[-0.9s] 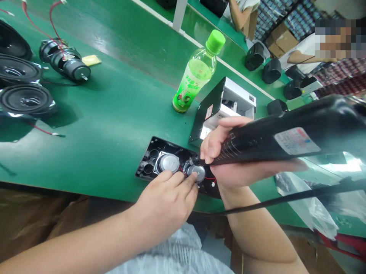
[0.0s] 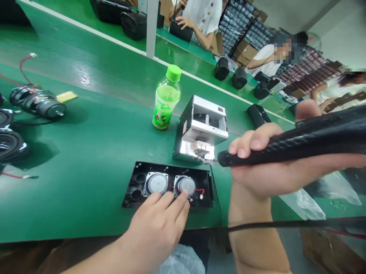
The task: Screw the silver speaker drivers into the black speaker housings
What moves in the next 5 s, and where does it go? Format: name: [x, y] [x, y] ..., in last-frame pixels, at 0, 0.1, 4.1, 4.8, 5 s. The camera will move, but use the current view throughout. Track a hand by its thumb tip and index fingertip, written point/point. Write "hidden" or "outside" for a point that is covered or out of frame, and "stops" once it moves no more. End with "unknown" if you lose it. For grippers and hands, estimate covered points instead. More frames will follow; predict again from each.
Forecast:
black electric screwdriver: [297, 142] [297, 137] [202, 223] [294, 169] [293, 129]
black speaker housing with two silver drivers: [169, 186] [170, 185] [165, 194] [179, 190] [181, 188]
left hand: [179, 210]/[187, 204] [181, 209]/[189, 202] [163, 214]/[146, 163] [160, 208]/[158, 173] [157, 194]/[162, 181]
right hand: outside/[306, 110] outside/[292, 108] [235, 251]/[187, 190] unknown

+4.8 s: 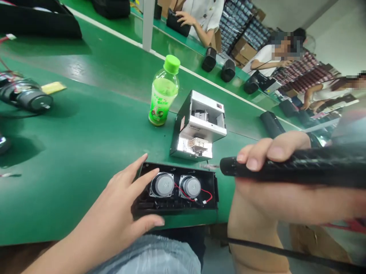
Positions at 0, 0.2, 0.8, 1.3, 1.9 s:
black electric screwdriver: [297, 166] [297, 125] [277, 144] [264, 149] [246, 146]
left hand: [156, 207]/[154, 171] [153, 193]/[158, 180] [166, 190]/[166, 185] [166, 187]/[167, 183] [166, 186]/[166, 184]

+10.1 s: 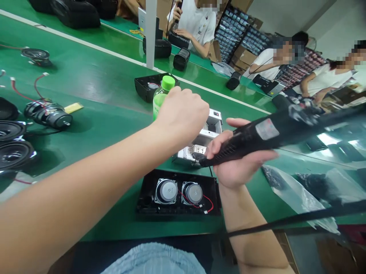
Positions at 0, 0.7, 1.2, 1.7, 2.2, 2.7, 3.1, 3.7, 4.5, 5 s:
black electric screwdriver: [260, 135] [267, 111] [263, 115] [266, 113] [268, 117] [250, 199] [228, 199] [225, 202] stops
right hand: [300, 144]/[233, 120] [306, 114]/[236, 108] [290, 111]/[238, 109] [297, 114]/[238, 107] [298, 116]/[240, 106] [285, 193]/[256, 166] [279, 200]/[231, 177] [291, 221]/[227, 179] [283, 226]/[226, 180] [294, 250]/[232, 182]

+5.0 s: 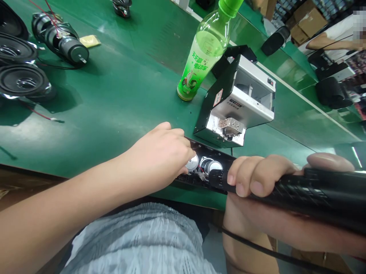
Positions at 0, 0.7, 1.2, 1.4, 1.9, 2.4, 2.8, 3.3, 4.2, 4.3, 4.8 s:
black electric screwdriver: [295, 192] [290, 198] [298, 252] [306, 253] [326, 257] outside hidden outside hidden hidden [292, 112]
black speaker housing with two silver drivers: [199, 165] [198, 166] [198, 168] [198, 168] [198, 167] [202, 169] [214, 172] [207, 173] [206, 174] [205, 172] [203, 170]
left hand: [184, 167]/[183, 164] [183, 167]/[184, 164] [183, 167]/[187, 165] [182, 167]/[183, 166] [179, 164]/[185, 164] [182, 165]/[190, 160] [193, 177]/[201, 172] [181, 180]/[177, 137] [181, 180]/[178, 138] [181, 180]/[179, 138] [186, 185]/[183, 137]

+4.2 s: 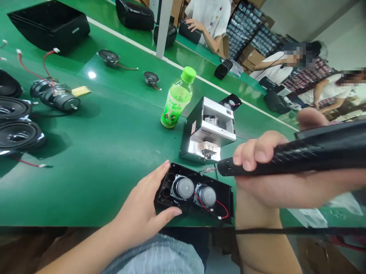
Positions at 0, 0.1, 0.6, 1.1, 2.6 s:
black electric screwdriver: [297, 155] [280, 163] [228, 152] [222, 151] [299, 137]
left hand: [174, 205]/[167, 166] [174, 205]/[168, 165] [179, 209]/[171, 165] [182, 211]/[172, 165] [170, 198]/[166, 164]

